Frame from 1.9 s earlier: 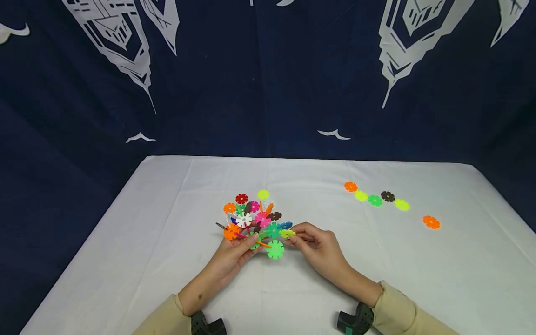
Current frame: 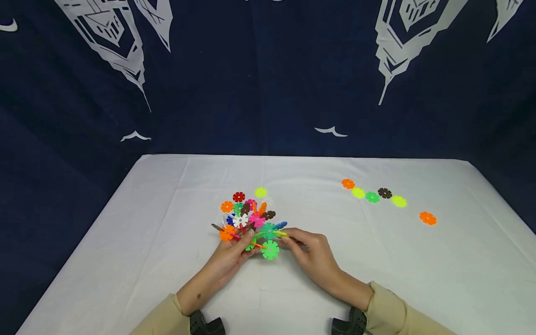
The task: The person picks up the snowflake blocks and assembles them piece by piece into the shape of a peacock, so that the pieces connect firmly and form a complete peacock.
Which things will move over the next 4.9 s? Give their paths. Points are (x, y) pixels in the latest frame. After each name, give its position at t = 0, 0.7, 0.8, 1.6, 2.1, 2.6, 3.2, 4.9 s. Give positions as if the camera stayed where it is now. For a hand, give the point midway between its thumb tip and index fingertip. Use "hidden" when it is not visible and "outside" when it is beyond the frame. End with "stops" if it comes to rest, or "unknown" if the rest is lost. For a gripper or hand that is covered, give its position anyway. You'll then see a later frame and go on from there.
multicolored snowflake block fan assembly: (250, 229) (222, 206) (215, 203) (232, 216) (258, 240) (259, 243) (260, 243) (236, 193)
yellow snowflake block: (281, 234) (253, 209) (245, 203) (262, 222) (285, 253) (286, 258) (285, 262) (267, 195)
white snowflake block: hidden (267, 202) (267, 202) (276, 204) (293, 233) (289, 238) (285, 242) (257, 179)
left hand: (262, 229) (235, 209) (226, 204) (243, 218) (269, 241) (271, 243) (271, 241) (250, 202)
right hand: (285, 238) (291, 214) (287, 207) (280, 205) (300, 231) (298, 237) (294, 242) unknown

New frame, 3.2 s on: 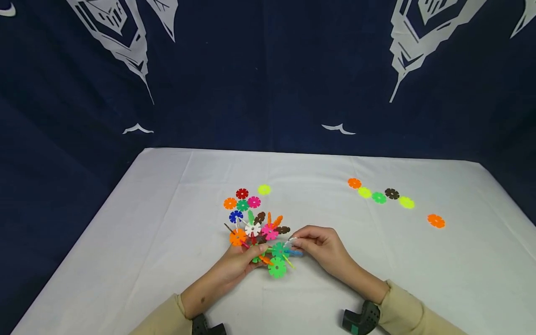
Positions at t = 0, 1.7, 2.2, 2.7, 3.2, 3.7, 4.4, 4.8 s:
multicolored snowflake block fan assembly: (263, 242) (240, 191) (248, 198) (257, 214) (257, 218) stops
yellow snowflake block: (288, 262) (271, 193) (280, 203) (290, 216) (290, 220) stops
white snowflake block: (290, 242) (262, 177) (272, 187) (282, 200) (281, 207) (282, 208) hidden hidden
pink snowflake block: (254, 202) hidden (282, 208) (301, 229) (299, 231) stops
left hand: (274, 240) (254, 200) (263, 209) (273, 222) (276, 227) stops

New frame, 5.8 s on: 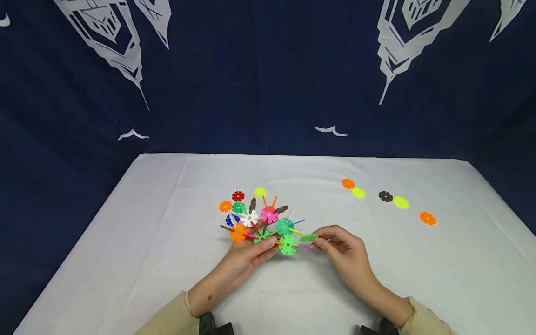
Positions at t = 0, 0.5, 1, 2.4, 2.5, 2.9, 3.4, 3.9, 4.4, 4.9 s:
multicolored snowflake block fan assembly: (264, 228) (269, 232) (269, 232) (268, 232) (269, 234) (272, 237) (272, 238) (271, 239) (269, 234) (272, 238)
pink snowflake block: (302, 248) (305, 255) (306, 257) (307, 249) (309, 251) (314, 256) (313, 257) (310, 259) (308, 256) (299, 266)
light green snowflake block: (308, 238) (307, 242) (307, 242) (304, 239) (306, 240) (310, 242) (308, 242) (306, 246) (305, 242) (301, 253)
left hand: (278, 233) (284, 239) (285, 241) (284, 238) (285, 239) (288, 242) (288, 242) (288, 244) (287, 244) (286, 251)
right hand: (320, 240) (318, 243) (317, 244) (307, 242) (303, 246) (302, 252) (301, 256) (300, 259) (310, 238) (303, 259)

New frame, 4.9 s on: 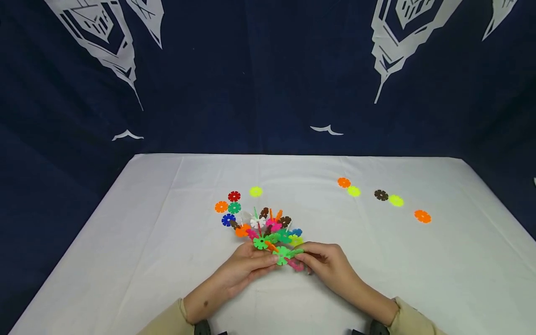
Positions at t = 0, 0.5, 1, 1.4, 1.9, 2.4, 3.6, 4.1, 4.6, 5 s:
multicolored snowflake block fan assembly: (268, 237) (266, 240) (266, 242) (265, 240) (266, 243) (274, 228) (301, 212) (308, 195) stops
yellow snowflake block: (296, 241) (291, 249) (289, 253) (291, 249) hidden hidden hidden hidden hidden hidden
pink snowflake block: (295, 265) (283, 270) (282, 275) (285, 271) (286, 276) hidden (320, 238) (320, 218) stops
light green snowflake block: (296, 252) (285, 260) (284, 266) (286, 261) (286, 266) hidden (323, 229) (324, 210) stops
left hand: (282, 250) (275, 255) (276, 259) (270, 252) (266, 252) (282, 247) (300, 219) (300, 198) (210, 198) (225, 204)
right hand: (299, 258) (297, 265) (294, 270) (296, 267) (292, 259) (293, 251) (327, 217) (360, 224) (434, 209) (429, 214)

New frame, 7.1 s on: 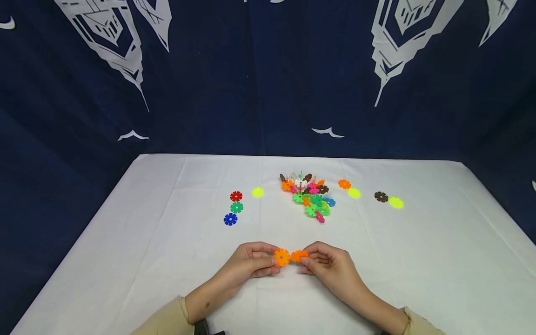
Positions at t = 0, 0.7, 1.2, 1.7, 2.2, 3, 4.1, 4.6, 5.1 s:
orange snowflake block: (281, 258) (281, 257) (281, 259) (282, 255) (288, 251) (288, 269) (295, 278) (301, 275) (304, 279)
dark blue snowflake block: (230, 219) (230, 219) (230, 219) (230, 219) (232, 220) (272, 243) (281, 254) (282, 255) (284, 259)
left hand: (284, 255) (283, 257) (283, 259) (284, 255) (240, 214) (276, 241) (286, 256) (286, 257) (288, 261)
right hand: (306, 261) (299, 263) (295, 265) (295, 261) (302, 252) (299, 261) (298, 263) (301, 263) (302, 265)

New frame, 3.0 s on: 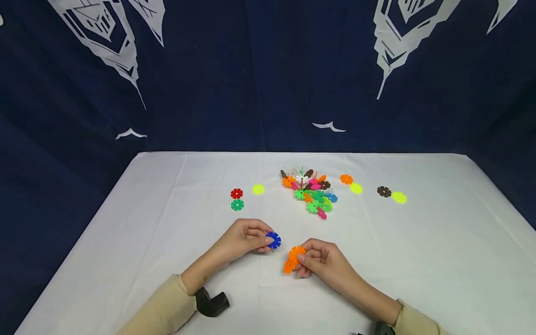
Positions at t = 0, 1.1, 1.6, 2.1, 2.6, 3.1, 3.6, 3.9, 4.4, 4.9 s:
orange snowflake block: (297, 255) (296, 261) (297, 259) (298, 262) (296, 257) (300, 244) (302, 245) (301, 249) (299, 251) (300, 263)
orange snowflake block: (290, 266) (297, 276) (304, 272) (306, 276) (305, 269) (309, 252) (315, 253) (314, 255) (312, 253) (315, 262)
dark blue snowflake block: (273, 240) (283, 251) (284, 253) (286, 256) (287, 251) (287, 247) (290, 252) (290, 255) (289, 262) (292, 275)
teal green snowflake block: (237, 205) (237, 205) (237, 205) (237, 205) (237, 205) (237, 205) (237, 203) (237, 203) (279, 241) (288, 253)
left hand: (278, 239) (288, 253) (288, 255) (290, 259) (291, 253) (287, 242) (242, 203) (245, 205) (283, 240) (290, 255)
right hand: (301, 258) (300, 260) (303, 260) (304, 262) (303, 256) (300, 252) (303, 253) (301, 256) (300, 258) (303, 269)

